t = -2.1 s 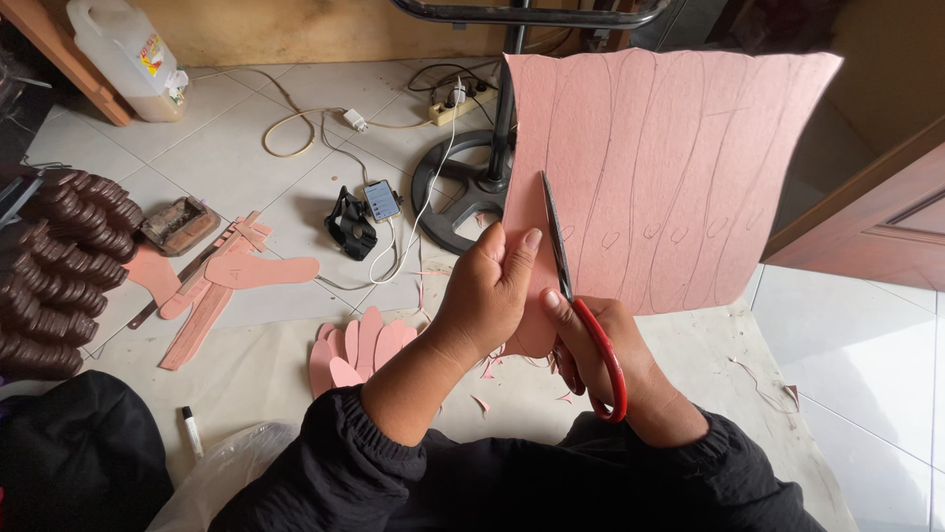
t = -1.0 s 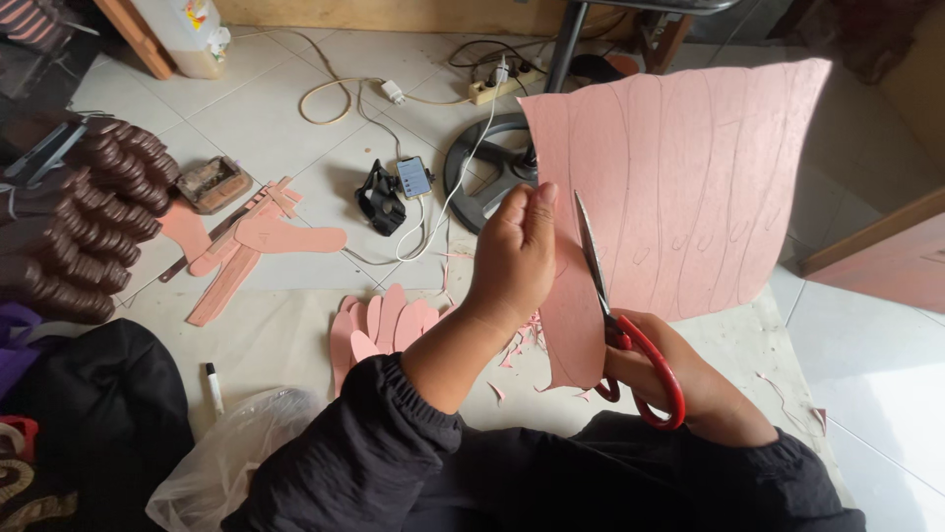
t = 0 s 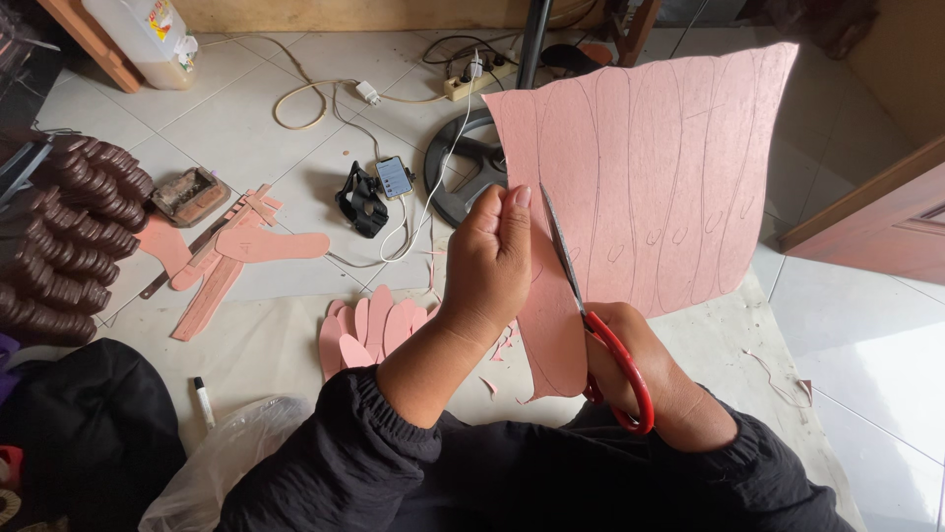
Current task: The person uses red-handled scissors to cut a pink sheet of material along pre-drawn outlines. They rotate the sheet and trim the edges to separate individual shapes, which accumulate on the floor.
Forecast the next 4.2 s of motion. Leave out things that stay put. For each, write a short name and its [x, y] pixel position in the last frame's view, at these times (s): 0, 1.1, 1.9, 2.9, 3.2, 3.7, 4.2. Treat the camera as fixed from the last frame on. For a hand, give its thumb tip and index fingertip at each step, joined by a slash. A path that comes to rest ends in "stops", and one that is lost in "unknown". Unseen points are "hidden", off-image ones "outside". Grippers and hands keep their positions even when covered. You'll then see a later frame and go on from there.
red-handled scissors: [585, 315] [595, 309] [589, 310] [566, 287] [560, 280] [558, 259] [565, 263]
pink sheet with drawn outlines: [642, 189] [657, 188] [647, 196] [632, 206] [622, 209] [629, 212] [636, 207]
pink insole-shaped cutout: [546, 288] [563, 298] [554, 295] [552, 319] [549, 317] [561, 331] [569, 332]
left hand: [525, 195]/[528, 227] [546, 211]/[551, 237] [533, 206]/[540, 238] [520, 199]/[534, 214] [515, 196]/[525, 222] [523, 205]/[538, 224] [530, 210]/[549, 219]
right hand: [572, 335]/[574, 361] [562, 336]/[557, 325] [550, 333]/[549, 330] [550, 337]/[544, 337] [549, 333]/[544, 341] [546, 335]/[542, 336] [551, 332]/[546, 332]

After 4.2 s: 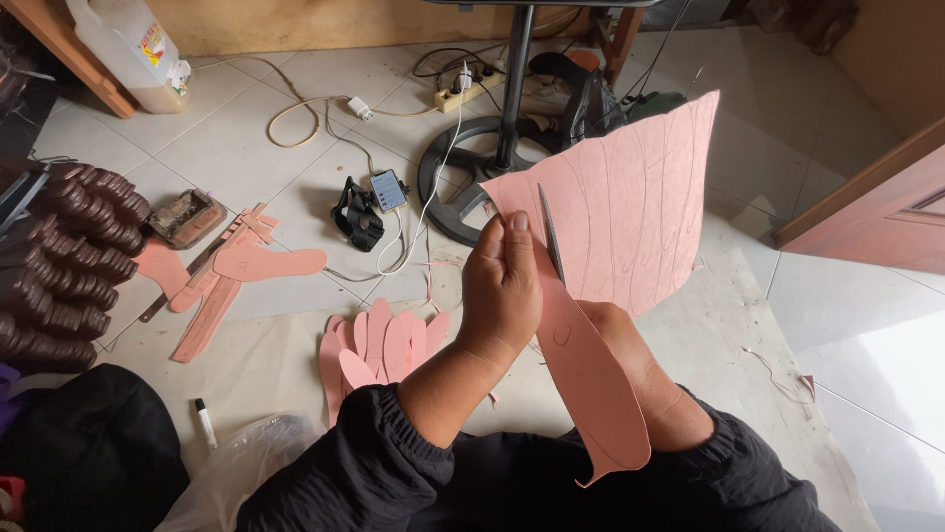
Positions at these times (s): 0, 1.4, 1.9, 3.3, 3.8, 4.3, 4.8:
red-handled scissors: [560, 269] [565, 300] [554, 269] [577, 302] [583, 303] stops
pink sheet with drawn outlines: [626, 211] [646, 212] [634, 215] [670, 222] [686, 241] [677, 239] [598, 169]
pink insole-shaped cutout: [565, 338] [563, 362] [570, 366] [581, 388] [577, 404] [579, 404] [547, 410]
left hand: [521, 219]/[540, 227] [513, 205]/[523, 206] [510, 211]/[522, 214] [534, 224]/[543, 228] [554, 236]/[564, 237] [555, 235]/[565, 237] [556, 249]/[563, 255]
right hand: [549, 338]/[544, 339] [541, 341]/[540, 334] [541, 340]/[539, 337] [554, 332]/[560, 343] [555, 328]/[560, 325] [564, 320]/[567, 331] [577, 327]/[572, 336]

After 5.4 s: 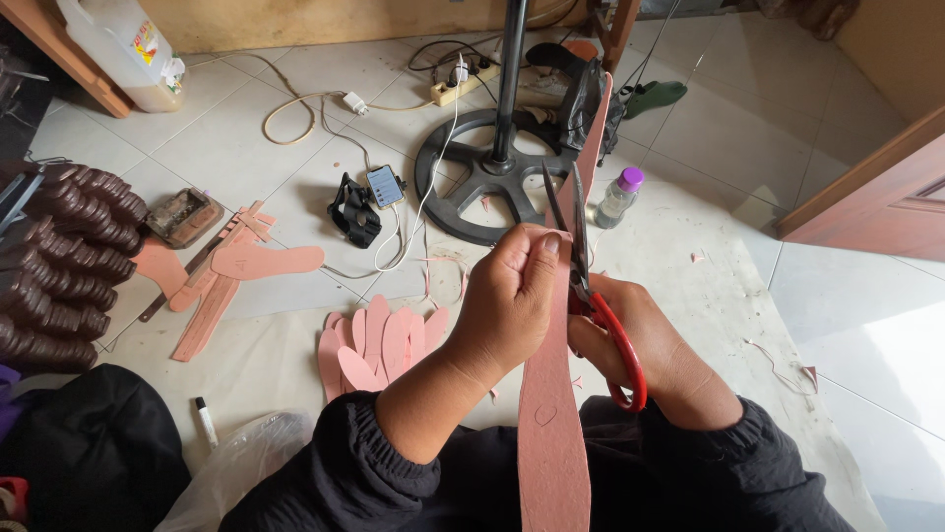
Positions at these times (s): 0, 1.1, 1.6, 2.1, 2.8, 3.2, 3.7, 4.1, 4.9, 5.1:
red-handled scissors: [586, 296] [585, 291] [614, 272] [645, 250] [601, 258] [664, 209] [689, 202] [690, 207] [682, 225] [672, 233]
pink sheet with drawn outlines: [586, 160] [562, 170] [543, 340] [529, 342] stops
pink insole-shaped cutout: [549, 406] [528, 399] [490, 386] [507, 369] [478, 282] [592, 115] [624, 96] [629, 98] [626, 129] [612, 142]
left hand: [554, 242]/[567, 246] [550, 240]/[559, 243] [573, 270]/[563, 263] [558, 355]/[562, 303] [535, 297]/[542, 245] [529, 261]/[509, 239] [386, 452]/[390, 426] [290, 340]/[283, 336] [393, 492]/[370, 504] [320, 444]/[304, 458]
right hand: [571, 329]/[568, 322] [579, 319]/[580, 334] [588, 290]/[577, 297] [607, 262]/[601, 277] [579, 288]/[583, 284] [616, 233]/[625, 225] [633, 228]/[640, 228] [635, 224]/[646, 219] [634, 240]/[635, 233] [625, 253]/[628, 245]

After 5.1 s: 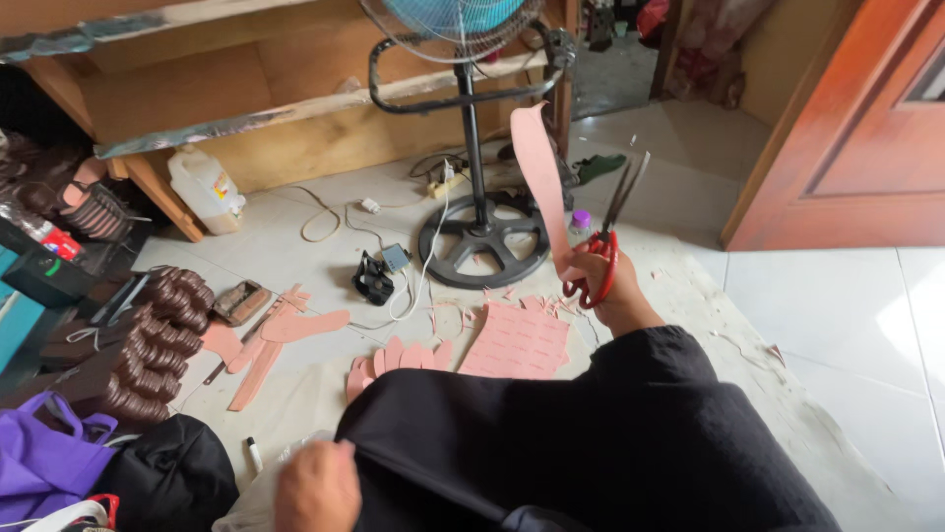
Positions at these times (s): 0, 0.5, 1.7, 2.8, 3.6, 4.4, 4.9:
red-handled scissors: [604, 239] [612, 242] [538, 214] [514, 264] [523, 266] [522, 279] [523, 284]
pink insole-shaped cutout: [543, 183] [543, 188] [417, 167] [365, 216] [363, 210] [377, 186] [412, 180]
left hand: [347, 439]/[335, 454] [431, 350]/[416, 337] [482, 247]/[486, 252] [468, 230]/[475, 224] [471, 234]/[476, 226] [468, 241]/[477, 236] [486, 250]/[503, 252]
right hand: [573, 260]/[575, 255] [578, 261]/[584, 257] [504, 248]/[510, 248] [500, 289]/[492, 277] [514, 292]/[522, 292] [517, 304]/[526, 307] [513, 308]/[521, 309]

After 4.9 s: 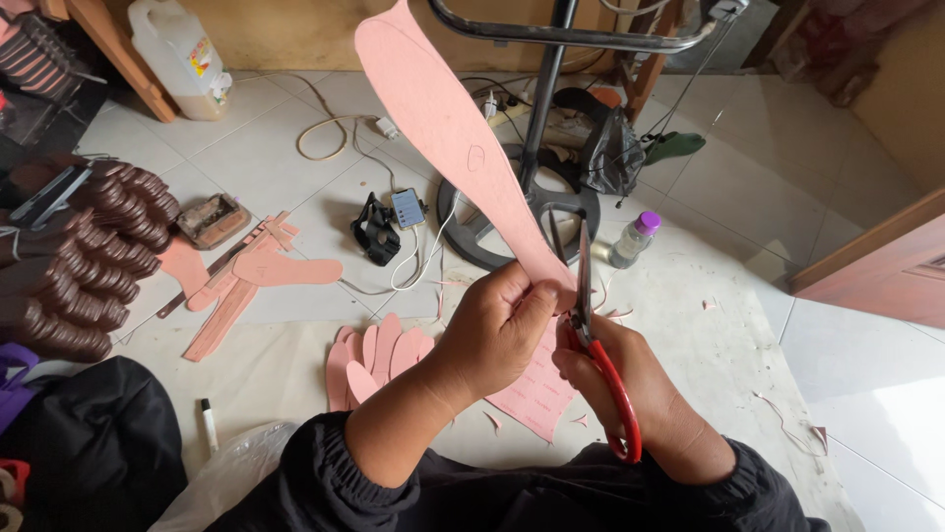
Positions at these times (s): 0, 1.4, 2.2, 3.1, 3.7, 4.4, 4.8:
red-handled scissors: [582, 328] [588, 333] [582, 341] [573, 334] [573, 334] [600, 306] [616, 304]
pink insole-shaped cutout: [470, 157] [516, 151] [500, 176] [493, 172] [495, 182] [526, 217] [514, 240]
left hand: [552, 286]/[570, 288] [559, 294]/[576, 300] [538, 272]/[548, 283] [531, 265]/[539, 288] [532, 270]/[544, 289] [543, 289]/[554, 301] [510, 251]/[519, 263]
right hand: [562, 358]/[571, 359] [570, 359]/[573, 365] [560, 371]/[570, 375] [561, 362]/[566, 369] [557, 354]/[562, 363] [561, 332]/[562, 328] [583, 342]/[568, 329]

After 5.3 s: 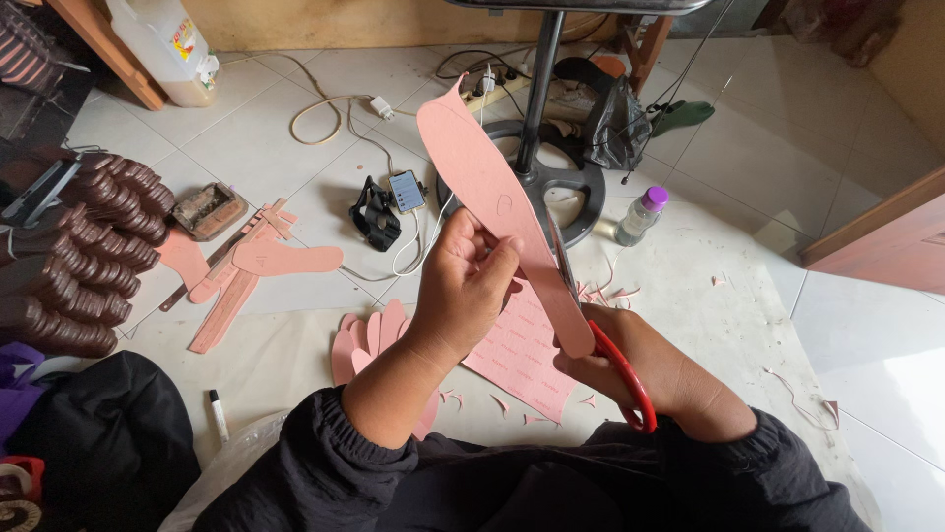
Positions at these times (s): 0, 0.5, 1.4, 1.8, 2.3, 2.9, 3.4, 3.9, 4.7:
pink insole-shaped cutout: [502, 211] [501, 211] [493, 213] [493, 211] [500, 223] [518, 235] [509, 237] [528, 255] [522, 252]
left hand: [516, 241]/[512, 230] [529, 250]/[518, 221] [518, 246]/[506, 233] [519, 245]/[508, 229] [522, 251]/[515, 232] [536, 267]/[533, 248] [526, 258]/[519, 243] [532, 263]/[531, 252] [528, 257]/[525, 243]
right hand: [560, 363]/[564, 349] [565, 355]/[577, 350] [579, 355]/[589, 358] [570, 346]/[590, 357] [565, 345]/[573, 348] [572, 351]/[581, 355] [568, 348]/[576, 361] [564, 356]/[571, 360] [570, 352]/[580, 361]

